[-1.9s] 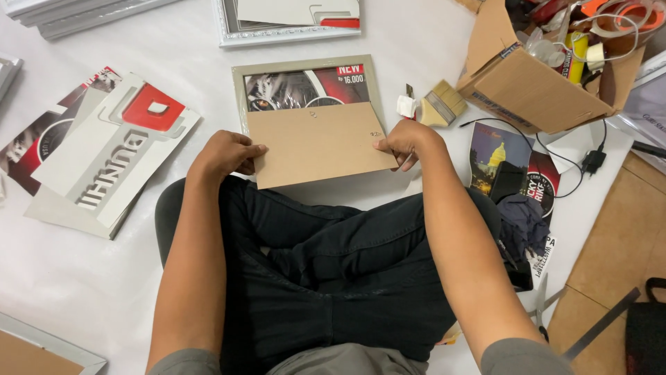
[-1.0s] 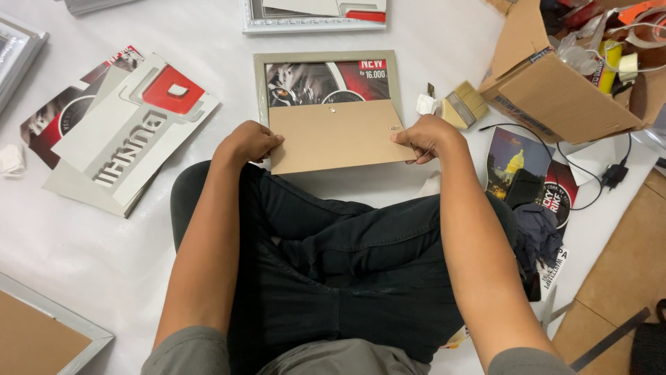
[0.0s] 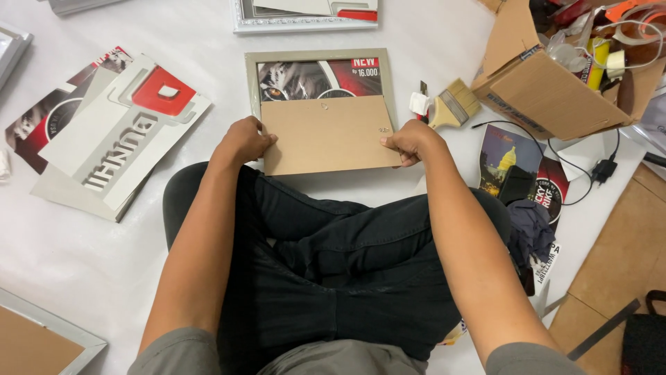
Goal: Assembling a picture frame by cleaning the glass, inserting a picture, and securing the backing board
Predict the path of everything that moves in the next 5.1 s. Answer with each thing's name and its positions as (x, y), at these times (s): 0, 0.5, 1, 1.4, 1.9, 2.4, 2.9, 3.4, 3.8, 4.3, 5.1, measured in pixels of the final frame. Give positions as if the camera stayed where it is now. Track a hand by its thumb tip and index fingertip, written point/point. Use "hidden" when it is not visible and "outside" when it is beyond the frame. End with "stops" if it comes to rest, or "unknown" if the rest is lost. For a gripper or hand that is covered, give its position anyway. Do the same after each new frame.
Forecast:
brown backing board: (328, 134) (329, 131) (328, 132) (329, 128) (328, 125) (327, 121) (323, 117) (324, 110) (324, 105) (323, 100) (321, 95)
left hand: (270, 136)/(258, 132) (273, 135)/(257, 126) (303, 178)/(313, 125) (303, 174)/(312, 125) (303, 172)/(313, 122) (302, 169)/(313, 120) (300, 161)/(269, 102) (299, 155)/(266, 108) (298, 148)/(268, 118) (295, 142)/(267, 119) (277, 132)/(256, 106)
right hand: (388, 142)/(400, 150) (385, 141)/(398, 149) (384, 135)/(401, 143) (387, 125)/(401, 125) (388, 124)/(401, 123) (388, 126)/(403, 125) (369, 161)/(397, 110) (373, 153)/(392, 136) (375, 146)/(391, 136) (379, 138)/(390, 134) (379, 130)/(396, 122)

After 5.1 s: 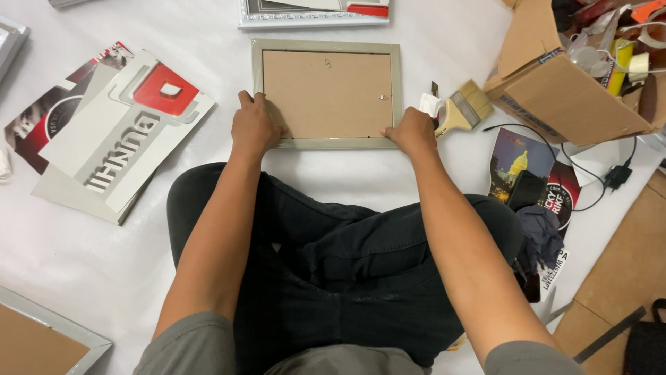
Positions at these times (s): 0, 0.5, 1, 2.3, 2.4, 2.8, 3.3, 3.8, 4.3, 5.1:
paintbrush with orange-tipped handle: (462, 110) (462, 110) (462, 110) (462, 110) (462, 110) (462, 110) (462, 110) (467, 103) (472, 96) (296, 121)
left hand: (281, 132)/(259, 105) (289, 137)/(263, 107) (297, 143)/(268, 114) (294, 121)/(260, 96) (294, 120)/(262, 94) (286, 120)/(264, 92) (287, 120)/(265, 94) (277, 114)/(255, 91) (254, 102)/(234, 90) (257, 109)/(250, 100)
right hand: (387, 132)/(405, 123) (376, 134)/(379, 130) (377, 133)/(378, 136) (392, 117)/(400, 101) (392, 121)/(403, 99) (390, 122)/(397, 96) (388, 123)/(392, 92) (412, 107)/(418, 101) (463, 116)/(468, 114) (307, 116)/(307, 110)

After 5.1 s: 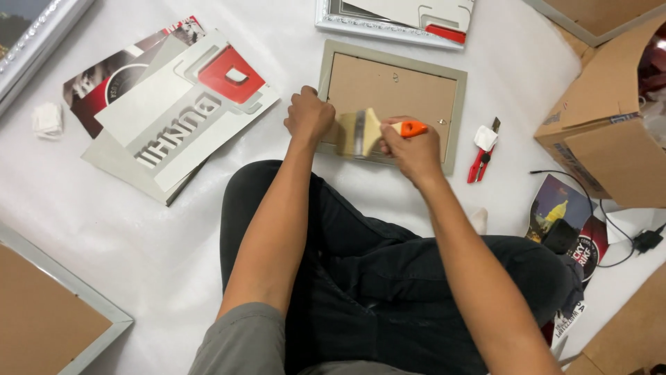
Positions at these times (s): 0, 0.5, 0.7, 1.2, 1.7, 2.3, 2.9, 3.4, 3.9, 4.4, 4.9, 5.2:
paintbrush with orange-tipped handle: (371, 133) (415, 130) (374, 106) (386, 69) (479, 143) (369, 93) (480, 80) (468, 123) (398, 116) (378, 89) (520, 80) (537, 115)
left hand: (321, 109)/(313, 97) (326, 118)/(318, 102) (328, 117)/(319, 104) (333, 110)/(316, 100) (331, 114)/(316, 101) (323, 100)/(318, 99) (332, 97)/(322, 99) (332, 99)/(322, 96) (330, 97)/(322, 96) (331, 102)/(321, 99) (333, 104)/(319, 97) (332, 108)/(319, 99)
right hand: (385, 131)/(384, 124) (428, 122)/(428, 125) (389, 98)/(385, 97) (402, 60)/(399, 60) (497, 126)/(493, 138) (379, 87)/(376, 90) (499, 64)/(503, 76) (466, 119)/(472, 123) (412, 111)/(409, 108) (387, 89)/(386, 84) (516, 99)/(514, 87) (512, 161)/(521, 131)

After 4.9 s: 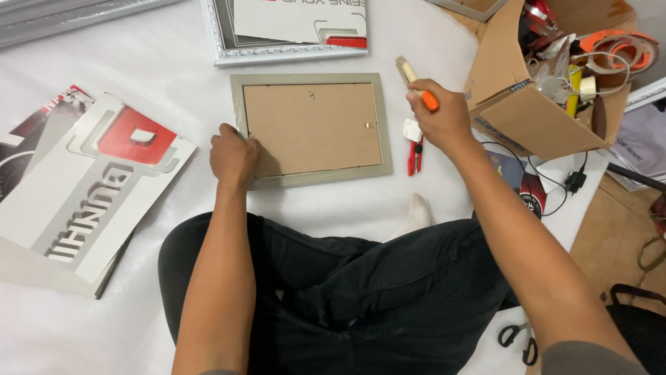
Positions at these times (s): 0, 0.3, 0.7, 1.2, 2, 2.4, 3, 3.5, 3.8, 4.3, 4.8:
paintbrush with orange-tipped handle: (413, 81) (440, 105) (442, 110) (442, 119) stops
red utility knife: (415, 152) (415, 152) (415, 152) (417, 154) (451, 131) (448, 117) (377, 90) (382, 118) (390, 164) (283, 116) (258, 100)
left hand: (250, 141)/(235, 137) (251, 144)/(236, 138) (251, 144)/(235, 137) (252, 143)/(234, 139) (255, 142)/(235, 140) (257, 142)/(236, 138) (265, 143)/(235, 135) (266, 143)/(235, 134) (266, 143)/(234, 133) (269, 145)/(239, 134) (254, 128)/(245, 132)
right hand: (415, 100)/(409, 89) (432, 152)/(433, 122) (422, 147)/(425, 130) (413, 157)/(428, 137) (461, 135)/(453, 142) (443, 131)/(449, 99) (384, 105)/(377, 82) (389, 136)/(385, 116) (398, 172)/(391, 158) (295, 127)/(285, 105) (262, 114)/(256, 92)

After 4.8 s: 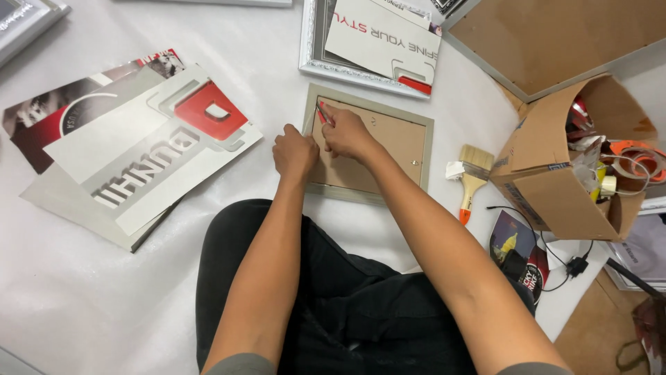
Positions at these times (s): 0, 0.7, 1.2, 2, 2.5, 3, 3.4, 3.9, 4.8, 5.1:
red utility knife: (325, 114) (322, 179) (392, 191) (438, 167) stops
left hand: (309, 137)/(297, 138) (309, 152)/(294, 135) (308, 155)/(292, 136) (311, 150)/(294, 132) (317, 147)/(307, 134) (319, 144)/(308, 135) (318, 147)/(311, 140) (331, 165)/(313, 145) (339, 206)/(324, 194) (320, 170)/(300, 156)
right hand: (327, 127)/(323, 107) (344, 190)/(321, 182) (424, 198)/(397, 194) (447, 179)/(453, 166) (417, 180)/(411, 166) (418, 178)/(418, 158) (420, 182)/(418, 160) (429, 190)/(428, 173) (425, 199)/(420, 188) (420, 191)/(427, 176)

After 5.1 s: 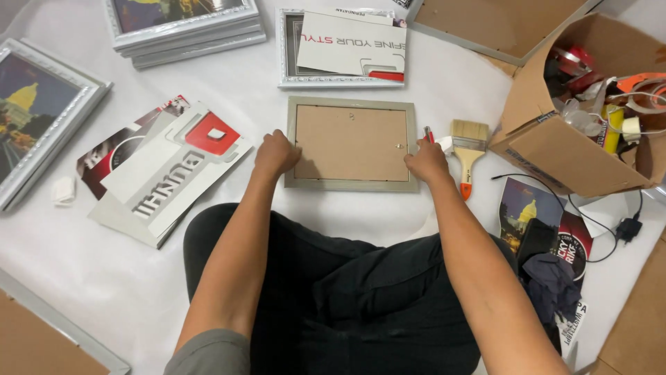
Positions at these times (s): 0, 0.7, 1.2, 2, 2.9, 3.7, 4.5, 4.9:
brown backing board: (351, 143) (351, 143) (351, 143) (351, 143) (351, 143) (351, 143) (335, 135) (337, 130)
grey-beige picture frame: (351, 143) (351, 143) (351, 143) (351, 143) (351, 143) (351, 143) (335, 135) (337, 130)
left hand: (297, 152)/(280, 143) (282, 143)/(271, 145) (279, 145)/(271, 144) (279, 147)/(271, 144) (280, 148)/(272, 146) (278, 148)/(270, 147) (290, 128)/(273, 131) (278, 155)/(258, 111)
right hand: (409, 158)/(419, 144) (400, 147)/(407, 150) (397, 149)/(406, 150) (398, 152)/(407, 153) (398, 154)/(407, 154) (398, 152)/(406, 152) (388, 147)/(403, 146) (401, 148)/(413, 145)

